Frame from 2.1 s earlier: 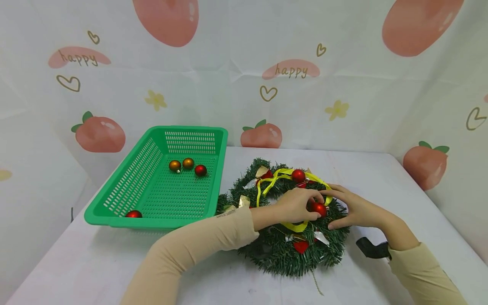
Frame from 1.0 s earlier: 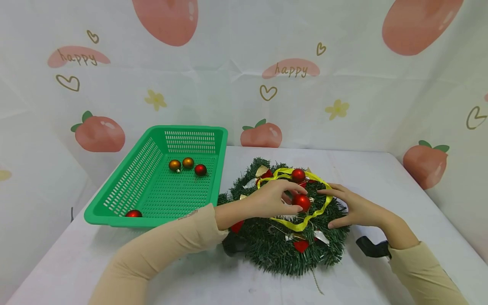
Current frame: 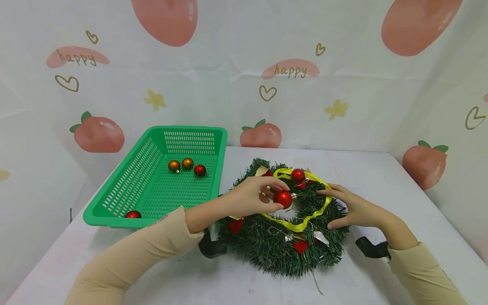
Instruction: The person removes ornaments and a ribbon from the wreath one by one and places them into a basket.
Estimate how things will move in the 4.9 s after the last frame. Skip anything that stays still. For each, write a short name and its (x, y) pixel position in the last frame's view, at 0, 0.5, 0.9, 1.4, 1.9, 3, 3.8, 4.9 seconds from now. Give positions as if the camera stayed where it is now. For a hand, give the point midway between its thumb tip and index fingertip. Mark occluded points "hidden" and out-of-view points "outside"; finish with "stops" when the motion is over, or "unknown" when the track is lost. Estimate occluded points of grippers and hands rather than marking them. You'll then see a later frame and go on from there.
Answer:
red ball ornament: (283, 199) (273, 196) (263, 190) (247, 176) (232, 163) (210, 158) (200, 153) (202, 156)
left hand: (283, 202) (271, 198) (262, 191) (247, 178) (230, 164) (208, 157) (198, 152) (200, 156)

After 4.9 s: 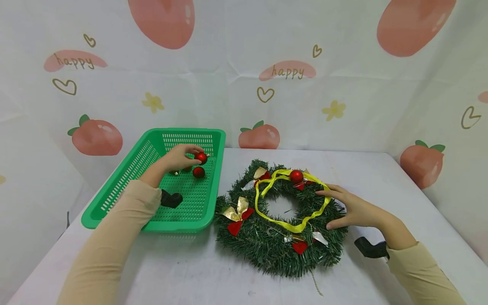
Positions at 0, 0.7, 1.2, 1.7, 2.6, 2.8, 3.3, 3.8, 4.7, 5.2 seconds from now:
left hand: (199, 158) (197, 157) (198, 149) (225, 153) (290, 179) (295, 175) (303, 166) (304, 172) (300, 176) (295, 176)

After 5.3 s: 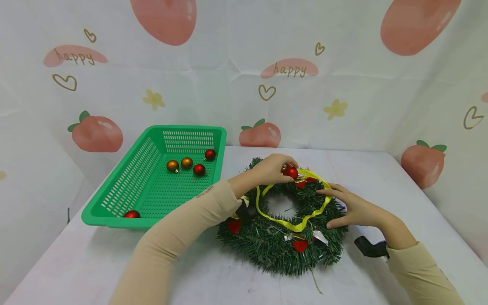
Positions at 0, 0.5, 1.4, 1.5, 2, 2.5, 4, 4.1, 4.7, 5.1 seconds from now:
red ball ornament: (291, 173) (284, 179) (269, 182) (267, 181) (257, 177) (242, 167) (200, 146) stops
left hand: (295, 175) (288, 182) (273, 184) (271, 183) (258, 179) (243, 169) (200, 146) stops

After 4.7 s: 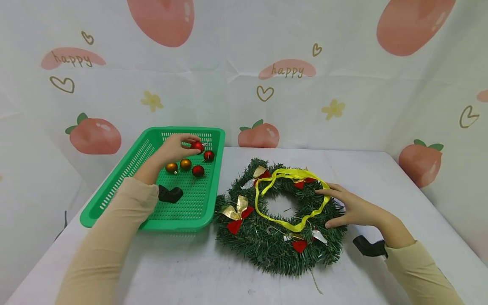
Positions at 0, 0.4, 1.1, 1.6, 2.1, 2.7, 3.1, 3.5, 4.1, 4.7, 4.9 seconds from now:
red ball ornament: (197, 147) (198, 149) (199, 152) (201, 166) stops
left hand: (197, 146) (197, 147) (199, 151) (197, 150) (214, 143) (256, 167) (274, 178) (274, 183) (271, 189) (268, 184) (269, 183)

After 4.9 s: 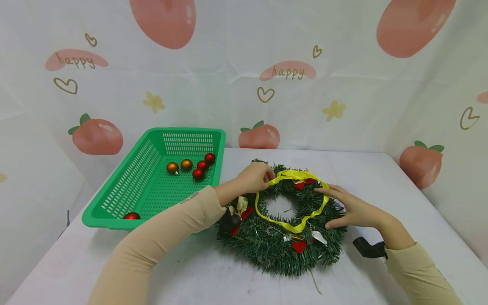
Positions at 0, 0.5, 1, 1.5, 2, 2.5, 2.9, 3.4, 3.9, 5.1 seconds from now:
yellow ribbon: (289, 175) (288, 175) (280, 171) (275, 166) (272, 166) (273, 161) (273, 157) (268, 147) (249, 138) (194, 124)
left hand: (270, 184) (270, 175) (251, 162) (241, 154) (234, 142) (241, 134) (244, 127) (242, 111) (227, 88) (172, 80)

